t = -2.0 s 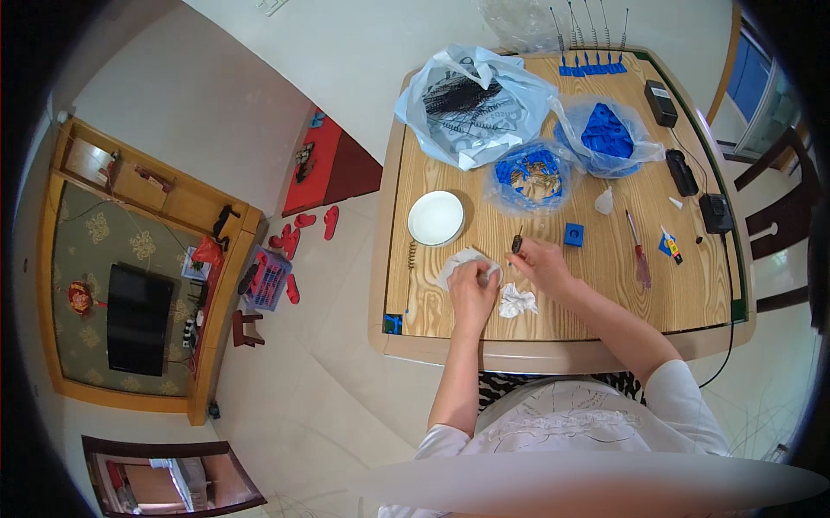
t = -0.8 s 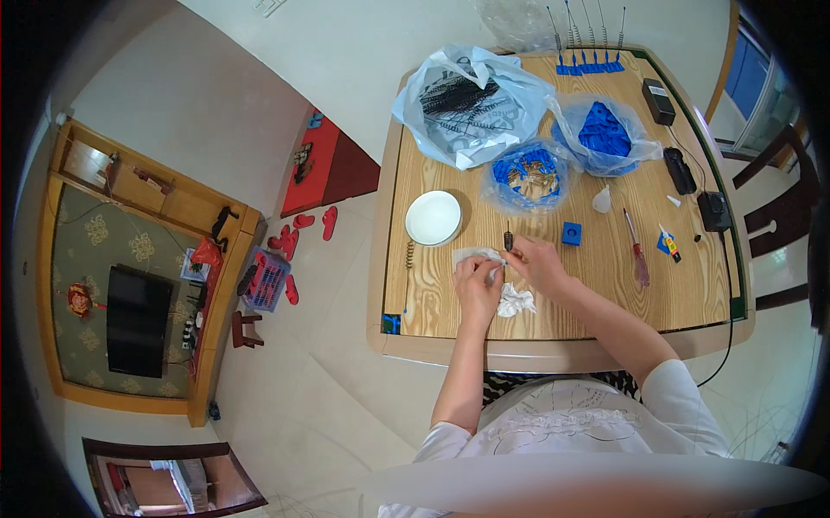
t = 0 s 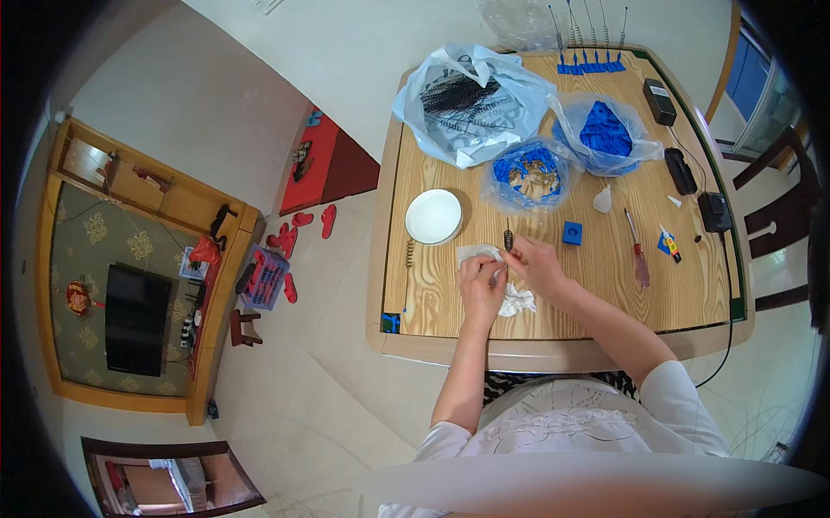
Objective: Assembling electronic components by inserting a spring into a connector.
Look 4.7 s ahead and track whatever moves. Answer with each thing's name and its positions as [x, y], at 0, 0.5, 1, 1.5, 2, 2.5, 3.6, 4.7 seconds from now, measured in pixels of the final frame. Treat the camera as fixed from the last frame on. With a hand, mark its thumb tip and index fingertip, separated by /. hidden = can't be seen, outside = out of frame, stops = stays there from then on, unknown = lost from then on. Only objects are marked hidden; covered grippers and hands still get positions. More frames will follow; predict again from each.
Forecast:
black coiled spring antenna with blue tip: [508, 241] [509, 239] [514, 238] [533, 267] [530, 311] [537, 311] [533, 246] [535, 247]
thin white wipe sheet: [476, 253] [474, 255] [447, 281] stops
left hand: [503, 272]/[501, 264] [492, 275]/[490, 269] [503, 274]/[497, 263] [488, 270]/[485, 261] [487, 273]/[485, 266] [492, 276]/[491, 269] [514, 281]/[512, 275] [531, 273]/[528, 269]
right hand: [505, 256]/[517, 254] [506, 255]/[518, 253] [506, 252]/[518, 251] [503, 273]/[513, 266] [502, 301]/[507, 291] [506, 302]/[515, 294] [532, 260]/[539, 259] [533, 260]/[544, 260]

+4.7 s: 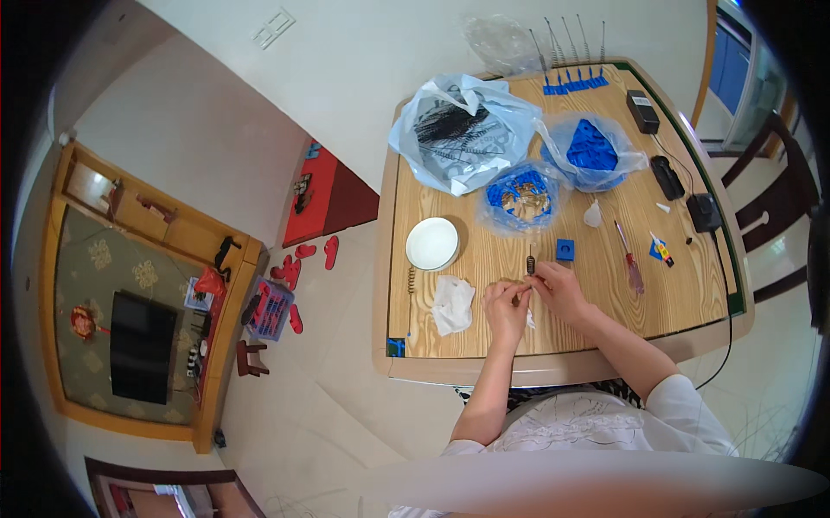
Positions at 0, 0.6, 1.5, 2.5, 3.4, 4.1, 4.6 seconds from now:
crumpled white tissue: [530, 319] [530, 319] [502, 271] [495, 280] hidden [503, 277] hidden
left hand: [529, 292]/[526, 288] [524, 293]/[522, 288] [505, 288]/[504, 278] [500, 275]/[495, 272] [496, 271]/[494, 270] [505, 277]/[503, 274] [500, 270]/[496, 271]

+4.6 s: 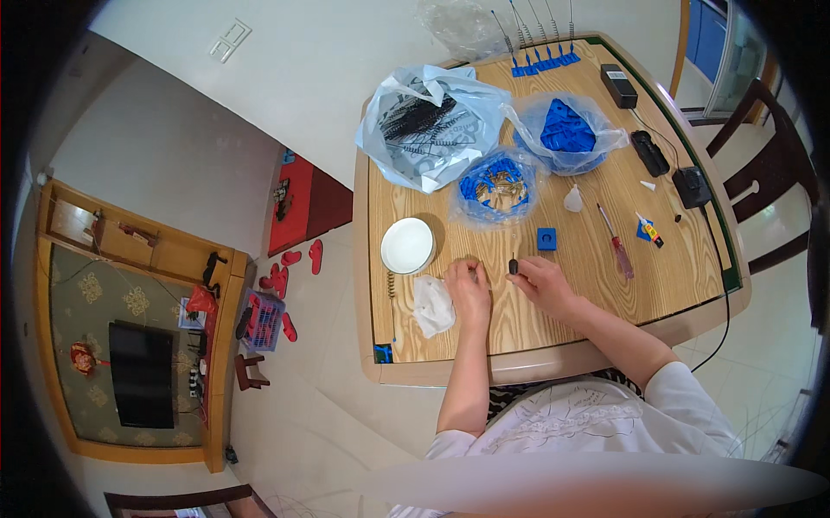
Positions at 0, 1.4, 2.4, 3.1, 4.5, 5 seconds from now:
left hand: [482, 265]/[477, 265] [485, 265]/[478, 267] [481, 268]/[476, 267] [488, 311]/[485, 292] [515, 329]/[514, 308] [505, 313]/[492, 292]

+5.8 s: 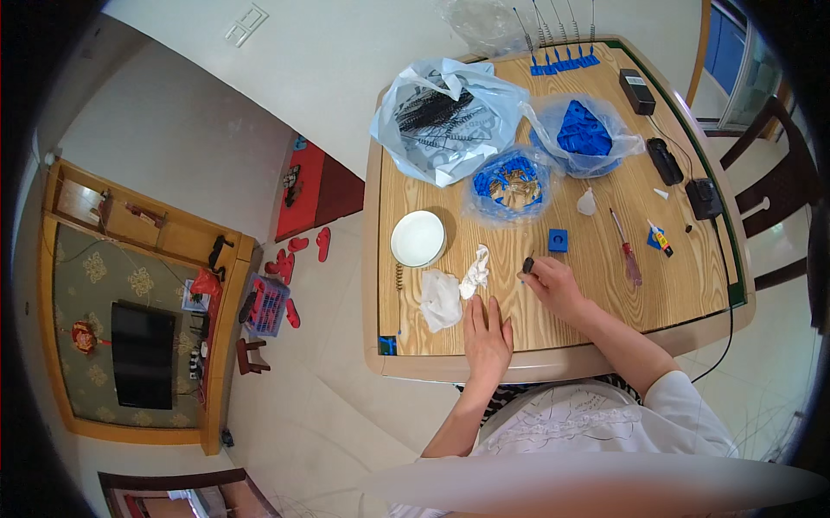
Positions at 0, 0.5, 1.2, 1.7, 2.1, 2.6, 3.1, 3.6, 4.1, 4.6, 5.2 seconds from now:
black coiled spring antenna with blue tip: [528, 265] [527, 265] [526, 265] [531, 258] [518, 275] [546, 293] [548, 263] [550, 226] [543, 249] [525, 238] [499, 260]
left hand: [506, 320]/[491, 300] [506, 313]/[488, 293] [510, 317]/[496, 297] [512, 303]/[505, 291] [494, 296]/[489, 293] [474, 287]/[468, 281] [479, 288]/[473, 282] [485, 289]/[480, 282] [425, 312]/[421, 311] [434, 299]/[427, 300] [446, 304]/[444, 307]
right hand: [523, 276]/[534, 275] [522, 276]/[533, 275] [523, 278]/[532, 275] [519, 279]/[524, 274] [502, 295]/[506, 288] [498, 305]/[499, 295] [504, 286]/[506, 278] [514, 255]/[517, 251] [515, 266]/[517, 266] [494, 267]/[497, 267] [472, 285]/[479, 276]

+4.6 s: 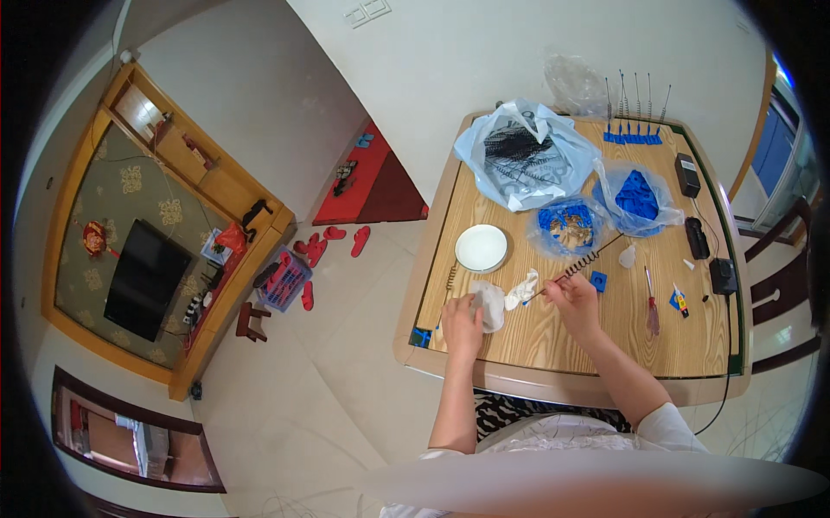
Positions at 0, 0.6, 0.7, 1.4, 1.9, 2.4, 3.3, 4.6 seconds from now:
black coiled spring antenna with blue tip: [576, 267] [553, 278] [556, 289] [558, 333] [546, 356] [557, 344] [562, 339] [552, 313]
thin white wipe sheet: [489, 306] [501, 304] [512, 310] [517, 312] [514, 315] [511, 308] [514, 310] [514, 331]
left hand: [477, 306]/[471, 305] [495, 306]/[493, 309] [498, 309]/[495, 306] [506, 313]/[494, 295] [507, 315]/[498, 299] [505, 313]/[497, 300] [502, 310]/[498, 298] [503, 321]/[500, 313]
right hand: [545, 285]/[547, 286] [525, 294]/[533, 288] [525, 299]/[531, 294] [526, 321]/[532, 316] [536, 339]/[525, 334] [529, 335]/[529, 325] [530, 322]/[537, 322] [522, 316]/[527, 311]

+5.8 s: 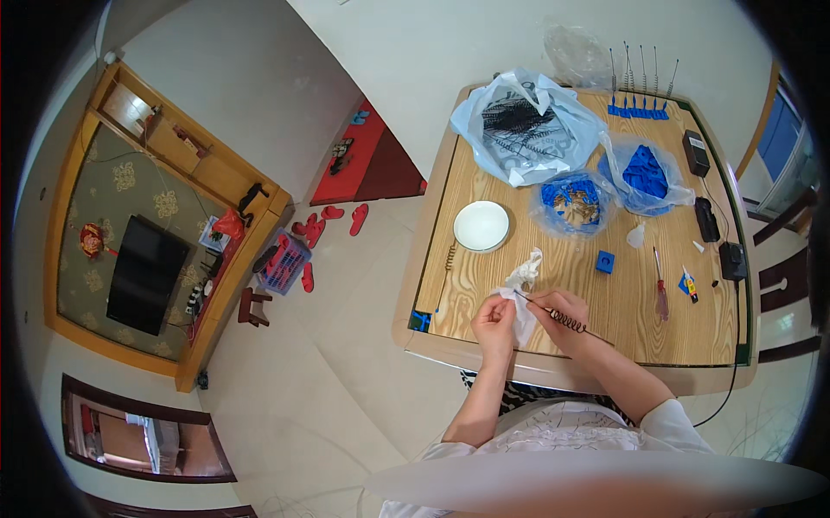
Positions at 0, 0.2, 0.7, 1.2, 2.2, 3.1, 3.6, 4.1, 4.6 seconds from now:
black coiled spring antenna with blue tip: [564, 320] [571, 306] [569, 310] [562, 323] [581, 313] [578, 302] [563, 312] [583, 301] [572, 315]

